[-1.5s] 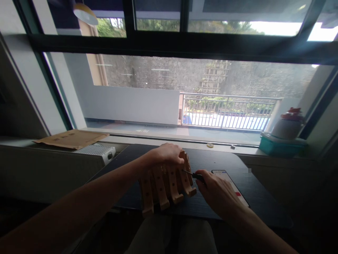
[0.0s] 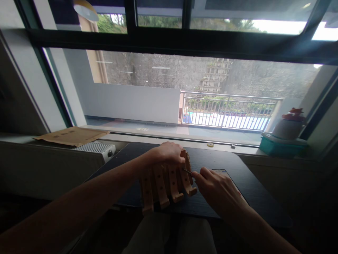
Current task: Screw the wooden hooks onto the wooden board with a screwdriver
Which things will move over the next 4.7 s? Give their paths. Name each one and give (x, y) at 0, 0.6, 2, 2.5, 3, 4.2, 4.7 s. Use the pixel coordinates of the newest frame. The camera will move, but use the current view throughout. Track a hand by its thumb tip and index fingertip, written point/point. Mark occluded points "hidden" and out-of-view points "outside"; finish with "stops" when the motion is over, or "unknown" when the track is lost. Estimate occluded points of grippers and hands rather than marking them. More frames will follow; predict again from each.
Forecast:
left hand: (184, 162)/(180, 159) (184, 162)/(181, 160) (184, 162)/(180, 159) (183, 163)/(180, 160) (185, 162)/(180, 154) (186, 167)/(180, 164) (185, 168)/(179, 166)
right hand: (204, 182)/(194, 180) (201, 179)/(192, 171) (198, 178)/(194, 172) (197, 177)/(196, 176) (200, 183)/(192, 180) (199, 178)/(196, 178) (198, 183)/(193, 181)

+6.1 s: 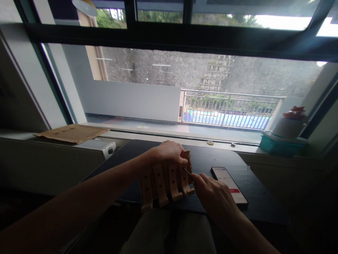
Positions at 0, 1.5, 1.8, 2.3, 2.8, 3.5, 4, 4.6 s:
black-handled screwdriver: (191, 175) (194, 174) (195, 173) (194, 174) (194, 173) (194, 174) (194, 175) (198, 178)
right hand: (200, 184)/(192, 177) (200, 180)/(193, 176) (196, 177)/(194, 175) (197, 178)/(194, 175) (206, 181)/(195, 175) (200, 180)/(194, 175) (197, 180)/(191, 174) (203, 185)/(198, 174)

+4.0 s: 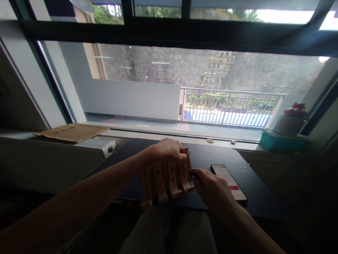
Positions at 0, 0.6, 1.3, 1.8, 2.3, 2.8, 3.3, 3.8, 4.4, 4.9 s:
right hand: (196, 178)/(190, 172) (203, 182)/(198, 172) (196, 182)/(191, 175) (196, 179)/(190, 174) (197, 176)/(191, 172) (196, 172)/(191, 170) (199, 177)/(191, 175) (198, 177)/(192, 173) (195, 173)/(191, 171) (199, 177)/(190, 173)

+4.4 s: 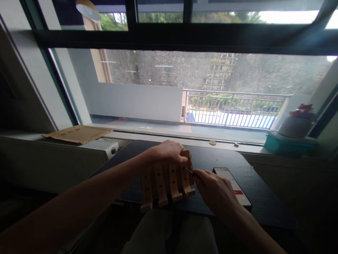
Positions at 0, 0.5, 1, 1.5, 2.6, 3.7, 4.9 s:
wooden board with hooks: (166, 178) (166, 178) (166, 179) (167, 180) (167, 174) (163, 169) (164, 171)
black-handled screwdriver: (193, 174) (190, 172) (194, 175) (191, 179) (190, 172) (186, 164) (192, 162)
left hand: (187, 161)/(181, 161) (187, 161)/(181, 161) (187, 161)/(180, 161) (190, 164)/(184, 164) (180, 166)/(190, 150) (170, 162)/(173, 158) (173, 159)/(186, 141)
right hand: (196, 176)/(192, 174) (200, 180)/(191, 175) (198, 180)/(191, 171) (198, 190)/(193, 179) (197, 179)/(190, 176) (189, 166)/(186, 170) (190, 163)/(186, 164)

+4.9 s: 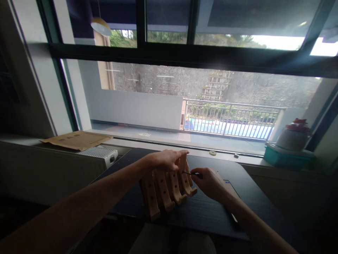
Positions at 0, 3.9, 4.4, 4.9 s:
black-handled screwdriver: (195, 174) (188, 170) (191, 171) (195, 177)
left hand: (177, 170)/(189, 152) (174, 165)/(190, 153) (177, 164)/(189, 150) (181, 161)/(184, 155)
right hand: (193, 175)/(188, 175) (190, 181)/(186, 177) (189, 172)/(189, 176) (196, 176)/(193, 180)

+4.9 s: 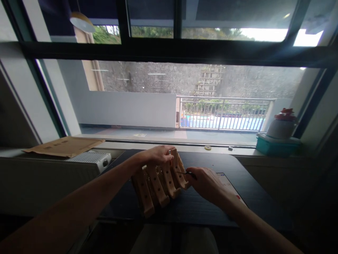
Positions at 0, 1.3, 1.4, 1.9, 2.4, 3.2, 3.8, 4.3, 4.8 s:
wooden board with hooks: (160, 179) (162, 182) (163, 183) (159, 177) (158, 178) (159, 180) (162, 166) stops
black-handled screwdriver: (189, 173) (187, 174) (186, 174) (180, 168) (174, 163) (180, 169) (183, 166) (178, 162) (183, 164)
left hand: (174, 158)/(178, 152) (178, 161)/(179, 162) (178, 162)/(180, 163) (171, 155)/(172, 158) (169, 155)/(170, 159) (176, 157)/(175, 161) (175, 154)/(178, 158) (173, 156)/(180, 150) (171, 158)/(174, 160)
right hand: (190, 173)/(188, 177) (196, 179)/(191, 180) (198, 179)/(191, 180) (176, 159)/(178, 164) (181, 164)/(180, 166) (189, 177)/(183, 179) (187, 170)/(183, 172) (185, 169)/(179, 167) (183, 164)/(181, 167)

